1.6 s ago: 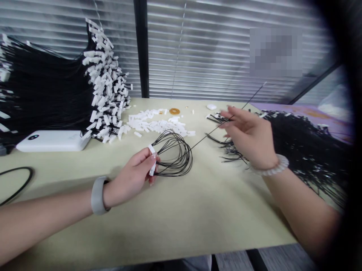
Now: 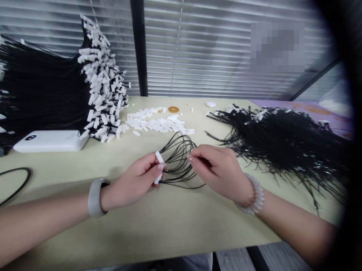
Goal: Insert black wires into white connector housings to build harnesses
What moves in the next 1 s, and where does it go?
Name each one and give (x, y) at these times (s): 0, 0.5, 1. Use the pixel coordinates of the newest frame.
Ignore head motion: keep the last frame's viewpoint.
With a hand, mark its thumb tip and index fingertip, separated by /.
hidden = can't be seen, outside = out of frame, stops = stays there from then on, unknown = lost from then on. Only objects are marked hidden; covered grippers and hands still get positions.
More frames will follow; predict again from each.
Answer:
looped black wire harness with white connectors: (176, 160) (176, 160) (178, 170)
left hand: (164, 165)/(164, 171) (165, 164)/(164, 172) (167, 171)/(165, 181)
right hand: (193, 159)/(195, 164) (193, 162)/(193, 165) (181, 172)/(178, 174)

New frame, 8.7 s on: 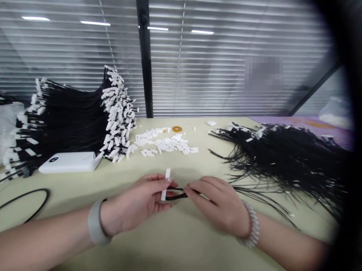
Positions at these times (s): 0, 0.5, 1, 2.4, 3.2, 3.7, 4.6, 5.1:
black wire bundle with white connector: (180, 193) (182, 199) (186, 201) (198, 190) (204, 192) (196, 204) (194, 209) (194, 210)
small white connector housing: (168, 174) (168, 177) (172, 181) (168, 175) (169, 177) (172, 182) (176, 187) (176, 187)
left hand: (171, 179)/(173, 180) (172, 183)/(172, 185) (175, 187)/(174, 194) (172, 181)/(168, 192) (173, 184)/(168, 194) (175, 190)/(172, 198) (180, 194)/(177, 204) (181, 195)/(177, 205)
right hand: (193, 194)/(188, 193) (199, 213)/(192, 205) (187, 195)/(182, 201) (210, 165)/(204, 158) (249, 130)/(246, 120) (191, 184)/(192, 188) (190, 187)/(190, 194) (188, 188)/(194, 199)

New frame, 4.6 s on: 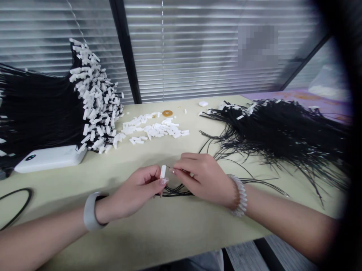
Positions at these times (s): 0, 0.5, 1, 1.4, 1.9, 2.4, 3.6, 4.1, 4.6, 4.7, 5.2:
black wire bundle with white connector: (182, 190) (182, 191) (184, 196) (188, 176) (179, 177) (179, 175) (178, 176) (189, 168) (191, 173) (188, 176) (182, 179)
small white connector housing: (163, 172) (163, 171) (163, 176) (154, 161) (153, 159) (160, 164) (161, 163) (159, 163) (160, 164) stops
left hand: (168, 178)/(165, 187) (169, 179)/(166, 188) (169, 183)/(164, 194) (162, 168)/(162, 175) (161, 166)/(161, 173) (164, 170)/(160, 181) stops
right hand: (177, 170)/(179, 177) (175, 171)/(182, 180) (172, 172)/(177, 182) (189, 140)/(186, 146) (187, 175)/(195, 184) (172, 177)/(177, 181) (172, 177)/(177, 181) (236, 116)/(230, 115) (236, 115)/(221, 107) (203, 146)/(193, 120) (184, 164)/(181, 166)

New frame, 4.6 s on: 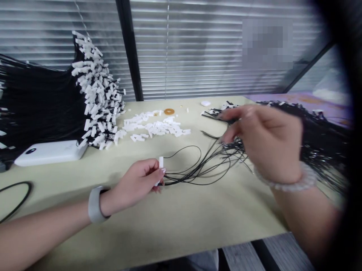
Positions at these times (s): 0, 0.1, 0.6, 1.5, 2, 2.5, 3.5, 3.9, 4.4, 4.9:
black wire bundle with white connector: (192, 172) (189, 175) (183, 178) (182, 180) (183, 182) (182, 190) (178, 168) stops
small white connector housing: (161, 162) (162, 163) (162, 163) (162, 164) (163, 166) (165, 172) (153, 157) (156, 162) (156, 161) (157, 159)
left hand: (166, 169)/(161, 179) (166, 169)/(161, 180) (166, 170)/(160, 181) (166, 171)/(163, 181) (166, 173)/(163, 182) (168, 179)/(162, 189) (161, 163)/(160, 169) (164, 169)/(164, 175) (165, 168)/(163, 174) (165, 165)/(162, 176)
right hand: (242, 114)/(226, 106) (206, 145)/(197, 118) (185, 163)/(182, 165) (186, 166)/(183, 166) (184, 163)/(183, 163) (177, 169)/(178, 169) (184, 177)/(191, 188) (176, 175)/(175, 184) (174, 174)/(171, 179) (173, 172)/(172, 174)

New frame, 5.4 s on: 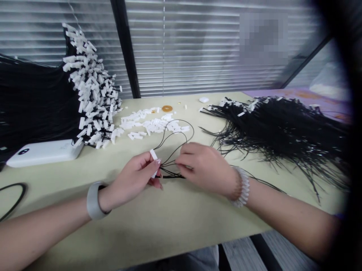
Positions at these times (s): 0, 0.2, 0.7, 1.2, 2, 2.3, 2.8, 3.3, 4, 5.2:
black wire bundle with white connector: (175, 163) (187, 160) (189, 165) (182, 174) (182, 180) (183, 182) (182, 184) (175, 168) (174, 166) (177, 167)
small white connector housing: (154, 154) (153, 153) (155, 156) (157, 160) (160, 163) (161, 163) (161, 166) (157, 157) stops
left hand: (162, 160)/(159, 171) (160, 157)/(159, 168) (162, 162)/(161, 170) (164, 166)/(163, 173) (165, 171)/(165, 179) (165, 171)/(165, 179) (167, 173)/(162, 183) (163, 162)/(163, 171) stops
right hand: (181, 163)/(180, 167) (213, 127)/(208, 124) (223, 120)/(227, 89) (186, 160)/(174, 158) (180, 161)/(176, 161) (182, 161)/(176, 162) (178, 162)/(174, 164) (179, 176)/(183, 178) (175, 172)/(178, 175) (188, 163)/(190, 166)

